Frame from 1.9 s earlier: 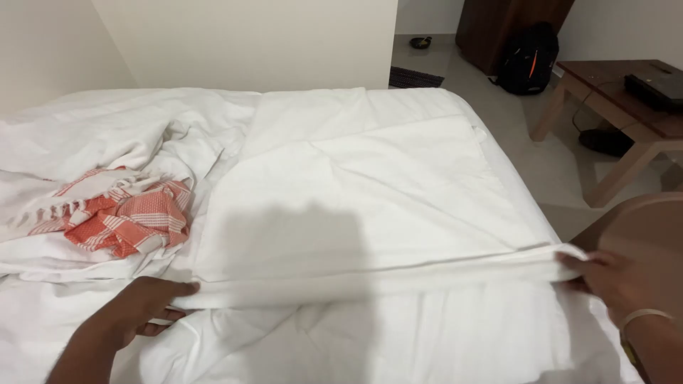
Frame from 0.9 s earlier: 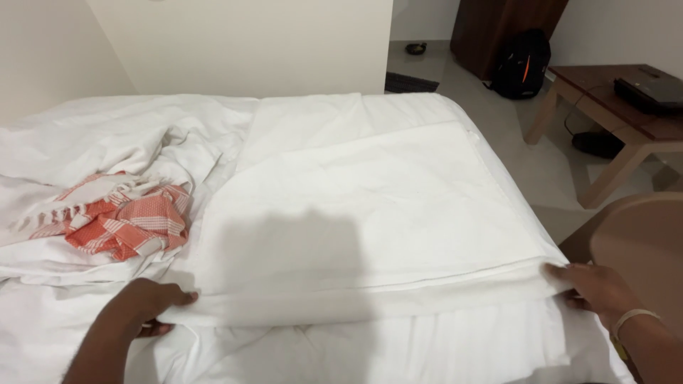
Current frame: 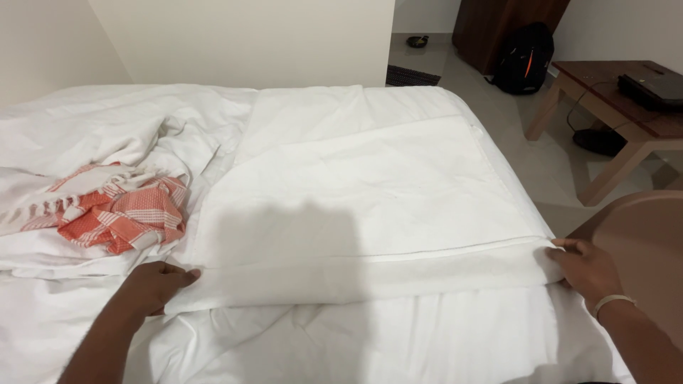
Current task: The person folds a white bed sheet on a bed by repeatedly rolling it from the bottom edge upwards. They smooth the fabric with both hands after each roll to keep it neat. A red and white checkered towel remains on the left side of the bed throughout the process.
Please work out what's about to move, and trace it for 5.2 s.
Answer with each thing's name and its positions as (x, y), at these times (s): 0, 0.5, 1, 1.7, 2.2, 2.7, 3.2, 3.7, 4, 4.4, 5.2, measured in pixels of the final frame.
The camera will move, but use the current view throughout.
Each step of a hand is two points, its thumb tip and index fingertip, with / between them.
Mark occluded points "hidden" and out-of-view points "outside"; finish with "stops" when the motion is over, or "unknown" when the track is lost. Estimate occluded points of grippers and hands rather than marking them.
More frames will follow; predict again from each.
white bed sheet: (361, 219) (359, 216) (359, 218) (362, 212) (365, 213) (376, 228) (373, 235) (378, 232) (383, 231) (378, 226) (375, 224)
left hand: (195, 273)/(180, 281) (268, 284)/(244, 242) (303, 301)/(317, 257) (304, 309)/(293, 255) (226, 292)/(239, 262) (197, 327)/(227, 308) (199, 313)/(187, 319) (190, 321)/(178, 325) (195, 304)/(175, 316) (194, 297)/(177, 312) (178, 280)/(172, 282)
right hand: (549, 250)/(554, 248) (520, 252)/(527, 223) (400, 304)/(392, 260) (527, 280)/(520, 241) (558, 282)/(527, 246) (614, 311)/(564, 283) (588, 289)/(583, 289) (618, 296)/(607, 297) (608, 285)/(603, 286) (590, 267)/(588, 269) (590, 257)/(600, 264)

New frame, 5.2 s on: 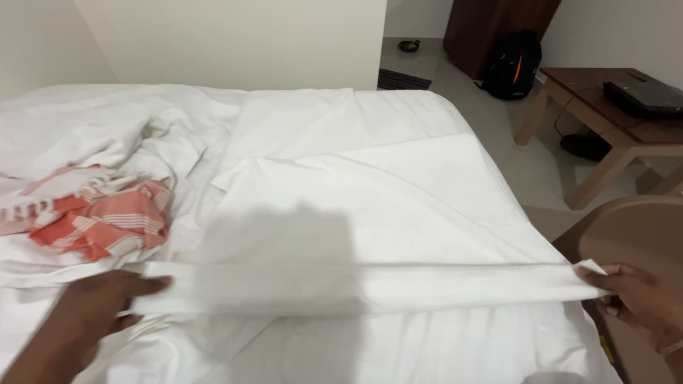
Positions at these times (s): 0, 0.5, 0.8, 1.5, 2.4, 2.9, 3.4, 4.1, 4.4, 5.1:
white bed sheet: (368, 233) (365, 126) (360, 203) (360, 227) (361, 230) (361, 231) (361, 231) (362, 231) stops
left hand: (163, 290)/(157, 292) (120, 142)/(98, 139) (170, 261)/(165, 263) (178, 289)/(167, 296) (181, 290)/(165, 306) (175, 295)/(151, 325) (183, 286)/(162, 284) (176, 293)/(163, 310) (176, 282)/(161, 297) (181, 300)/(165, 310)
right hand: (583, 267)/(593, 274) (620, 95)/(636, 95) (558, 231)/(560, 234) (560, 265)/(561, 268) (551, 274)/(555, 278) (548, 275)/(552, 280) (550, 270)/(554, 274) (550, 279)/(553, 284) (551, 278)/(556, 283) (552, 282)/(567, 295)

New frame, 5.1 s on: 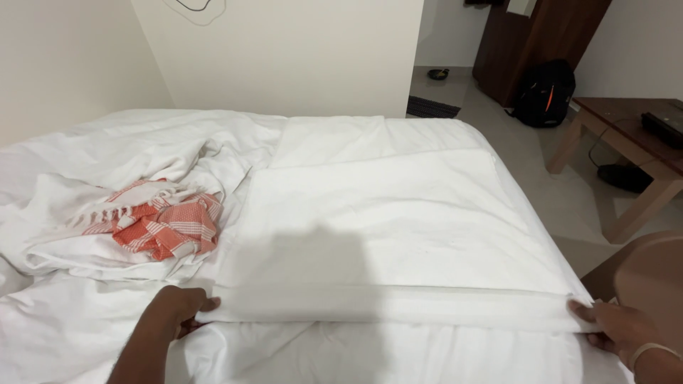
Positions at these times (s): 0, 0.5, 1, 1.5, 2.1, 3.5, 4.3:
left hand: (218, 298)/(204, 307) (217, 302)/(202, 309) (216, 300)/(203, 311) (219, 300)/(207, 311) (208, 305)/(190, 307) (317, 324)/(289, 259) (316, 320)/(328, 279)
right hand: (575, 304)/(592, 318) (579, 306)/(590, 318) (578, 307)/(590, 318) (580, 308)/(591, 320) (589, 301)/(596, 304) (473, 334)/(468, 270) (476, 327)/(464, 281)

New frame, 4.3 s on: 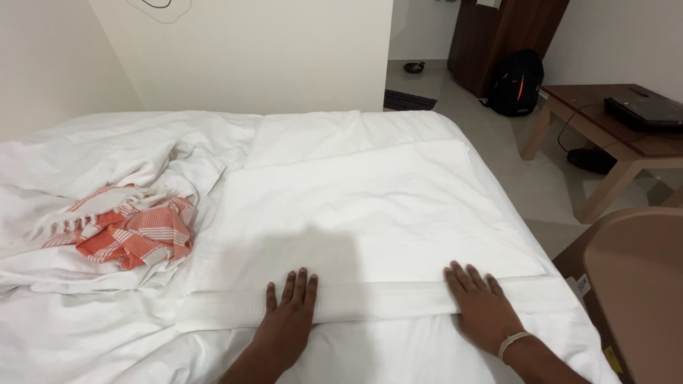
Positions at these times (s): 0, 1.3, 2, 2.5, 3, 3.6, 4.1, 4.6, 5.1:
right hand: (458, 314)/(445, 270) (457, 323)/(444, 278) (460, 323)/(426, 274) (457, 317)/(434, 287) (488, 315)/(479, 291) (537, 293)/(540, 285) (546, 275)/(552, 284) (543, 273)/(550, 284) (544, 270)/(556, 278)

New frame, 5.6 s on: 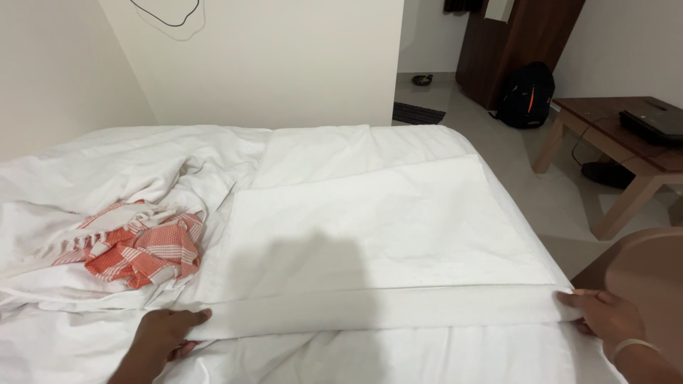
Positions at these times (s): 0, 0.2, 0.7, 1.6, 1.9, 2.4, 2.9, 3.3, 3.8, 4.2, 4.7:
left hand: (204, 316)/(189, 329) (247, 297)/(223, 269) (342, 340)/(316, 291) (304, 336)/(249, 296) (280, 342)/(220, 308) (350, 355)/(330, 292) (301, 333)/(252, 290) (315, 335)/(277, 277) (311, 333)/(307, 287) (302, 322)/(296, 289) (277, 342)/(294, 295)
right hand: (566, 299)/(573, 300) (507, 288)/(504, 264) (427, 291)/(440, 259) (432, 321)/(438, 282) (436, 323)/(444, 286) (408, 340)/(407, 293) (468, 319)/(490, 272) (449, 332)/(450, 262) (448, 322)/(460, 276) (499, 320)/(521, 275) (506, 328)/(467, 298)

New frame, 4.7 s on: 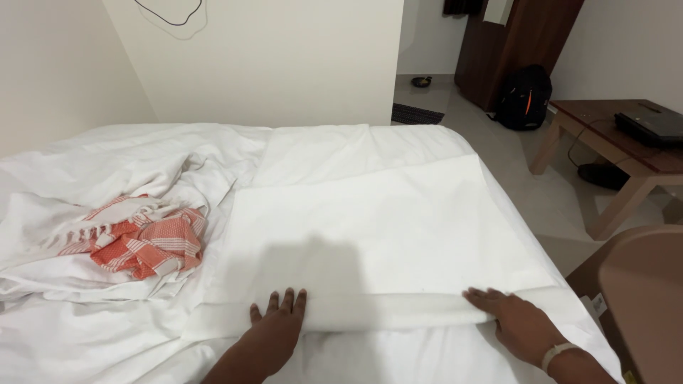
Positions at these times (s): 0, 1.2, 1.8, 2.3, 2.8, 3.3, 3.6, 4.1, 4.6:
left hand: (281, 335)/(298, 290) (277, 297)/(283, 286) (254, 311)/(243, 274) (315, 329)/(313, 276) (314, 328)/(302, 281) (327, 318)/(304, 278) (319, 317)/(276, 278) (319, 316)/(311, 276) (302, 317)/(307, 284)
right hand: (504, 322)/(466, 293) (487, 288)/(484, 275) (504, 274)/(517, 260) (366, 329)/(375, 279) (501, 310)/(531, 270) (479, 313)/(470, 265) (480, 306)/(514, 264) (453, 310)/(438, 266) (456, 317)/(445, 281)

